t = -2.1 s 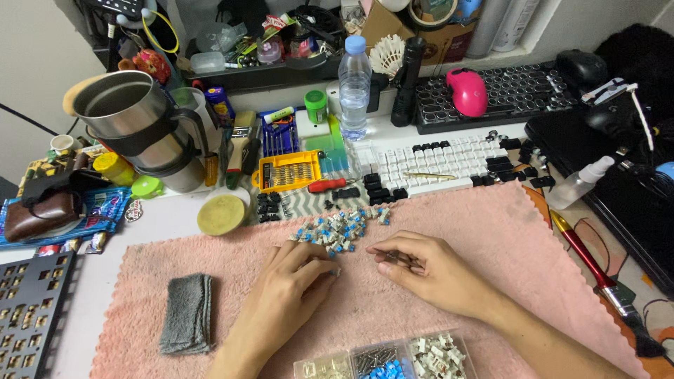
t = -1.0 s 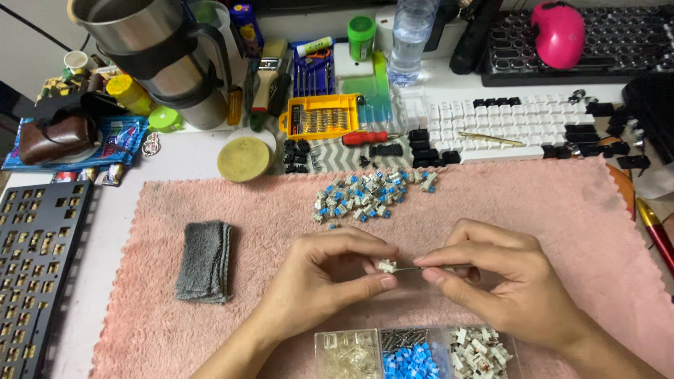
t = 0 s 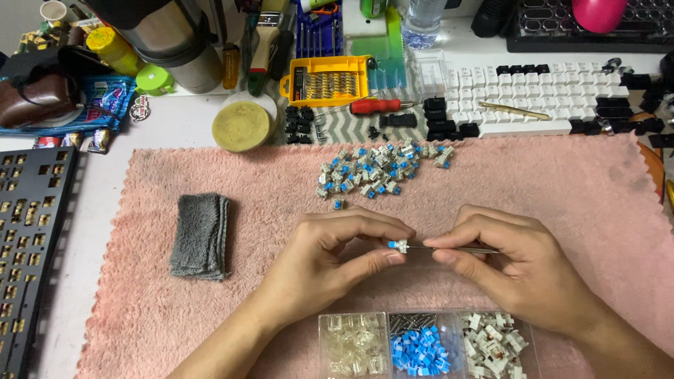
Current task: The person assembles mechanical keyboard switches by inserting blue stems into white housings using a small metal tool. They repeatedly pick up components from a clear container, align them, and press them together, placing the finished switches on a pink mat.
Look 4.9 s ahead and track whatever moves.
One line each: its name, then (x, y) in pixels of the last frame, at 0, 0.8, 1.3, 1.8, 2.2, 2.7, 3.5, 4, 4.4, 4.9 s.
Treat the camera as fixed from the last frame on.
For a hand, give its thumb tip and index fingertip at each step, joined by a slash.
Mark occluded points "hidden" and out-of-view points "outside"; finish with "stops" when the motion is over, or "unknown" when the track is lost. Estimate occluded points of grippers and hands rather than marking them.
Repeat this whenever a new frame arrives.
thin metal tweezers: (455, 248) (455, 241) (456, 249) (458, 255) (456, 257) (456, 259) (470, 254) (445, 249) (434, 240) (438, 226)
left hand: (402, 260)/(409, 240) (401, 253)/(402, 239) (402, 261)/(401, 239) (404, 258)/(402, 240) (405, 258)/(402, 241) (403, 258)/(402, 240) (414, 247)/(411, 230) (409, 264)/(413, 242) (413, 261)/(418, 239) (417, 267)/(418, 246)
right hand: (438, 258)/(427, 250) (440, 248)/(430, 239) (435, 256)/(430, 249) (436, 259)/(441, 264) (435, 261)/(440, 263) (435, 263)/(440, 268) (431, 255)/(442, 262) (435, 257)/(433, 251) (436, 253)/(442, 252) (418, 253)/(420, 230)

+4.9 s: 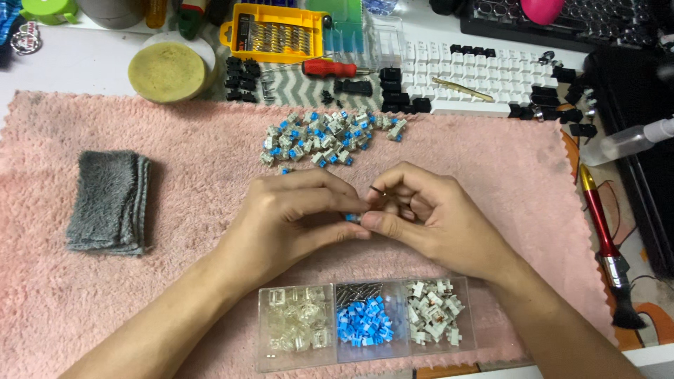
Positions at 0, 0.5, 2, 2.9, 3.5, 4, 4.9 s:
thin metal tweezers: (388, 198) (402, 201) (432, 187) (460, 196) (452, 182) (430, 173) (402, 219)
blue and white keyboard switch: (355, 218) (356, 215) (396, 201) (427, 218) hidden hidden hidden
blue and white keyboard switch: (285, 171) (285, 171) (285, 171) (285, 171) (283, 173) (281, 175) (341, 208)
left hand: (366, 237)/(368, 215) (361, 224)/(368, 214) (343, 330)/(361, 320) (343, 367)/(341, 345) (330, 235)/(316, 230) (290, 185)/(288, 167) (347, 228)/(349, 201)
right hand: (367, 224)/(370, 202) (376, 221)/(371, 205) (406, 206)/(403, 191) (439, 231)/(427, 211) (428, 204)/(415, 186) (412, 186)/(403, 171) (372, 226)/(359, 213)

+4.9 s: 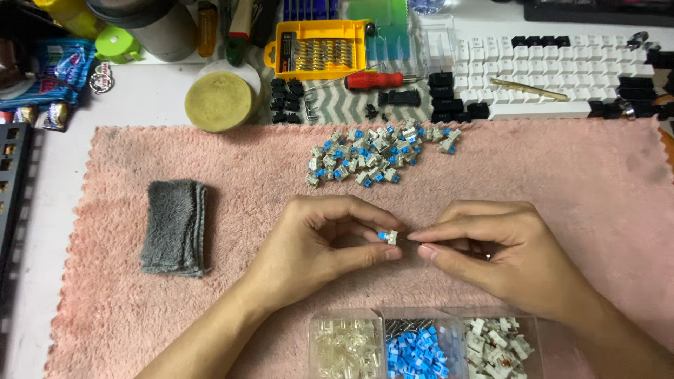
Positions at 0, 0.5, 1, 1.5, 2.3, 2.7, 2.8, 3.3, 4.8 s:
thin metal tweezers: (458, 247) (438, 249) (437, 255) (429, 260) (452, 251) (451, 248) (452, 247) (450, 253) (444, 251)
blue and white keyboard switch: (389, 237) (388, 237) (388, 248) (388, 257) (383, 242) stops
left hand: (396, 259)/(397, 229) (399, 255)/(401, 235) (398, 264)/(402, 247) (403, 276)/(409, 258) (401, 260)/(400, 241) (401, 262)/(404, 235) (404, 264)/(406, 234) (397, 255)/(397, 231) (401, 249)/(398, 236)
right hand: (423, 253)/(408, 239) (418, 258)/(405, 248) (419, 267)/(406, 253) (425, 269)/(410, 253) (425, 258)/(414, 245) (421, 254)/(408, 240) (422, 256)/(411, 241) (422, 257)/(413, 241) (414, 259)/(404, 249)

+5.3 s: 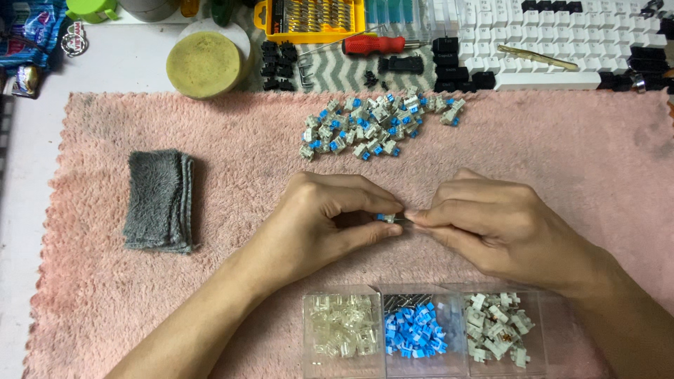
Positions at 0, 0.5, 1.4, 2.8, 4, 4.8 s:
thin metal tweezers: (432, 224) (415, 218) (474, 224) hidden hidden (500, 150)
blue and white keyboard switch: (386, 218) (385, 221) (409, 258) (522, 297) (530, 319) hidden
left hand: (400, 237)/(403, 218) (399, 241)/(402, 220) (409, 303)/(416, 272) outside outside (357, 192)/(352, 176)
right hand: (421, 232)/(407, 220) (426, 231)/(409, 213) (439, 254)/(430, 240) (528, 308)/(506, 291) (539, 332)/(524, 314) (492, 183)/(475, 130)

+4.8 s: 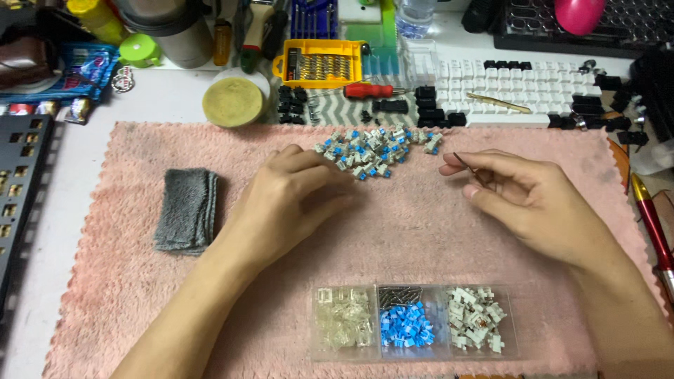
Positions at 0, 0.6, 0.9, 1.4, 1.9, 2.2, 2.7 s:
thin metal tweezers: (471, 171) (441, 183) (435, 190) (440, 231) (439, 233) (439, 236) (433, 236)
blue and white keyboard switch: hidden (358, 183) (359, 195) (382, 219) (388, 235) stops
left hand: (357, 200)/(354, 187) (361, 193)/(351, 186) (364, 201)/(357, 188) (393, 242)/(390, 220) (403, 258)/(396, 236) stops
right hand: (467, 196)/(451, 155) (441, 197)/(426, 180) (436, 203)/(420, 189) (420, 243)/(404, 230) (417, 248)/(403, 231) stops

